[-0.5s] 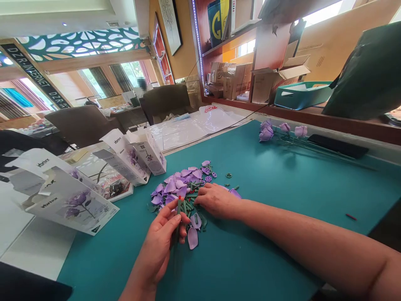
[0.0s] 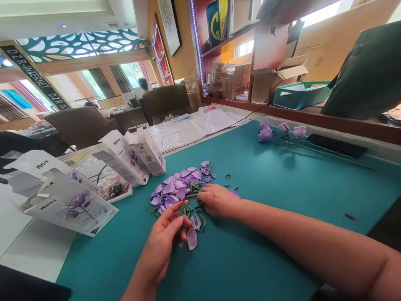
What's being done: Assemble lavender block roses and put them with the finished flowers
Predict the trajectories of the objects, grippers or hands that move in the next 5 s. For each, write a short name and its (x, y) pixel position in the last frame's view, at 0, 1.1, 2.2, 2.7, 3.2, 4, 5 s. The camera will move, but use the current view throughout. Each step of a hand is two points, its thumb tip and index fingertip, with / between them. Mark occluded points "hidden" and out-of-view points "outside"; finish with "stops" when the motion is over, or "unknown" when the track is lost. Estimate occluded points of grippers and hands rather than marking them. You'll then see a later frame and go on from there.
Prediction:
long green block stem: (180, 222) (183, 216) stops
short green stem connector: (199, 199) (193, 200) (191, 210) (191, 211) (192, 211) (189, 212) (188, 212)
left hand: (185, 214)/(185, 203) (187, 215)/(188, 207) (187, 216)/(193, 216) (187, 216)/(193, 215) (188, 217)/(192, 227) (186, 217)/(192, 217) (186, 214)/(189, 219)
right hand: (206, 203)/(203, 206) (195, 197)/(195, 200) (195, 202)/(196, 208) (194, 203)/(195, 209) (193, 206)/(203, 212) (192, 211)/(198, 213) (214, 184)/(214, 187)

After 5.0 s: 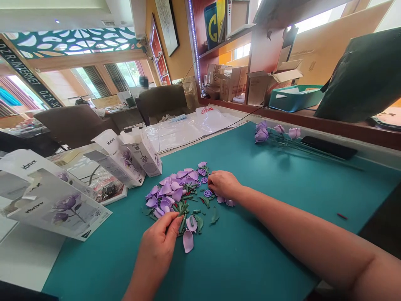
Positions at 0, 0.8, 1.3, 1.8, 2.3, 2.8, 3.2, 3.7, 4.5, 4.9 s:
long green block stem: (180, 217) (165, 242) (168, 246) (171, 216) (183, 218) stops
short green stem connector: (184, 214) (161, 202) (161, 200) (174, 205) (186, 214) stops
small red axle pin: hidden hidden hidden (199, 185) (189, 208) (189, 209) (189, 209) (188, 210) hidden hidden
left hand: (181, 216)/(184, 222) (165, 212)/(171, 206) (164, 214)/(170, 206) (173, 216)/(179, 210) (183, 220)/(189, 222) (184, 220)/(189, 227) stops
right hand: (210, 186)/(210, 188) (213, 189)/(212, 190) (211, 187)/(210, 190) (204, 187)/(200, 189) (189, 205)/(192, 203) (188, 207)/(191, 206) (189, 208)/(192, 208) stops

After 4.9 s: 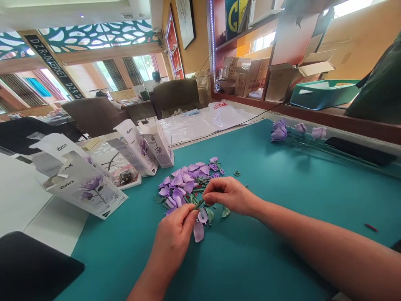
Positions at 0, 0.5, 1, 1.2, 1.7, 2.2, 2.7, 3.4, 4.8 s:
long green block stem: (197, 207) (197, 210) (197, 210) (197, 210) (197, 209) (198, 209) (197, 209) (196, 209) (179, 207)
left hand: (197, 209)/(199, 219) (198, 211)/(199, 226) (200, 211)/(197, 230) (199, 212)/(197, 231) (200, 210)/(202, 225) (199, 212)/(202, 223) (198, 211)/(202, 221) (197, 210)/(200, 222) (182, 206)/(185, 203)
right hand: (204, 200)/(205, 201) (202, 208)/(203, 210) (202, 210)/(203, 212) (202, 210)/(203, 212) (201, 209)/(201, 210) (202, 209)/(204, 213) (201, 209)/(203, 211) (202, 205)/(202, 207) (234, 159)/(227, 158)

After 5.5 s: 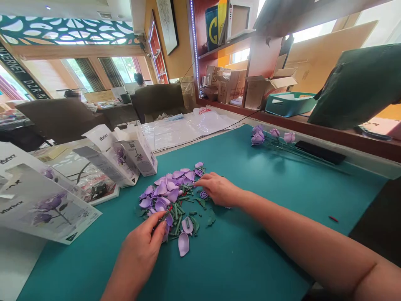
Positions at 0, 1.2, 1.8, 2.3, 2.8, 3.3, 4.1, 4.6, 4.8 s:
long green block stem: (162, 219) (159, 216) (159, 217) (164, 219) (175, 221) stops
small red axle pin: (170, 209) (167, 208) (167, 208) (171, 211) (178, 218) hidden hidden hidden hidden
curved green stem connector: hidden hidden (175, 201) (178, 203) (181, 213) (180, 214) (179, 215) stops
left hand: (164, 220)/(168, 214) (159, 219)/(166, 213) (158, 220)/(167, 213) (164, 221)/(172, 214) (175, 222)/(180, 222) (175, 223)/(180, 222) (174, 221)/(180, 222) (174, 221)/(179, 231) (174, 223)/(179, 234)
right hand: (205, 187)/(194, 186) (187, 207)/(184, 210) (178, 208)/(177, 208) (184, 205)/(182, 203) (184, 211)/(182, 211) (186, 210)/(180, 212) (186, 212)/(183, 212) (185, 212)/(183, 215) (184, 212)/(182, 216)

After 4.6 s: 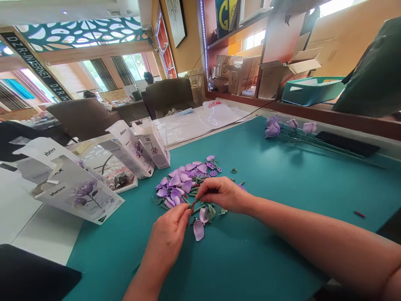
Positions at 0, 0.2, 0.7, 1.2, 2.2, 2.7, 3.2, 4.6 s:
long green block stem: (189, 209) (189, 210) (189, 211) (189, 208) (184, 207) (184, 206) (176, 203) (188, 208)
curved green stem connector: (194, 203) (193, 205) (193, 206) (194, 202) (190, 202) (189, 200) (182, 197) (192, 204)
left hand: (190, 208)/(194, 217) (190, 209)/(194, 220) (191, 210)/(194, 222) (191, 207)/(193, 222) (185, 208)/(190, 211) (185, 208)/(189, 210) (178, 205)/(181, 206) (189, 209)/(194, 206)
right hand: (200, 200)/(198, 202) (199, 200)/(197, 203) (198, 204)/(196, 206) (199, 201)/(192, 200) (207, 200)/(203, 205) (218, 197)/(213, 204) (209, 203)/(206, 205) (201, 199)/(199, 197)

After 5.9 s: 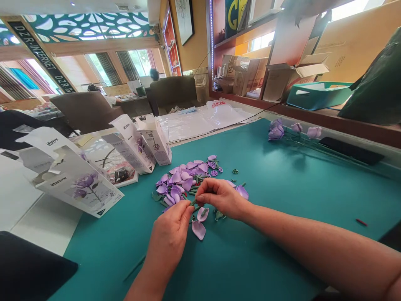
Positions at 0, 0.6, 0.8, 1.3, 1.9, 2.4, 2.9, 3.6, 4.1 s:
long green block stem: (190, 204) (181, 199) (177, 198) (179, 200) (185, 202) (191, 203) stops
curved green stem connector: (193, 202) (184, 196) (181, 196) (182, 197) (188, 200) (194, 201) stops
left hand: (192, 206)/(195, 215) (181, 201)/(183, 197) (179, 200)/(181, 197) (181, 201)/(183, 198) (185, 205)/(190, 201) (190, 207)/(196, 204) stops
right hand: (196, 200)/(200, 199) (222, 155)/(221, 159) (226, 153)/(225, 157) (234, 173)/(230, 175) (227, 177)/(224, 178) (204, 198)/(201, 191) (200, 202)/(199, 193) (200, 209)/(194, 202) (203, 201)/(197, 198)

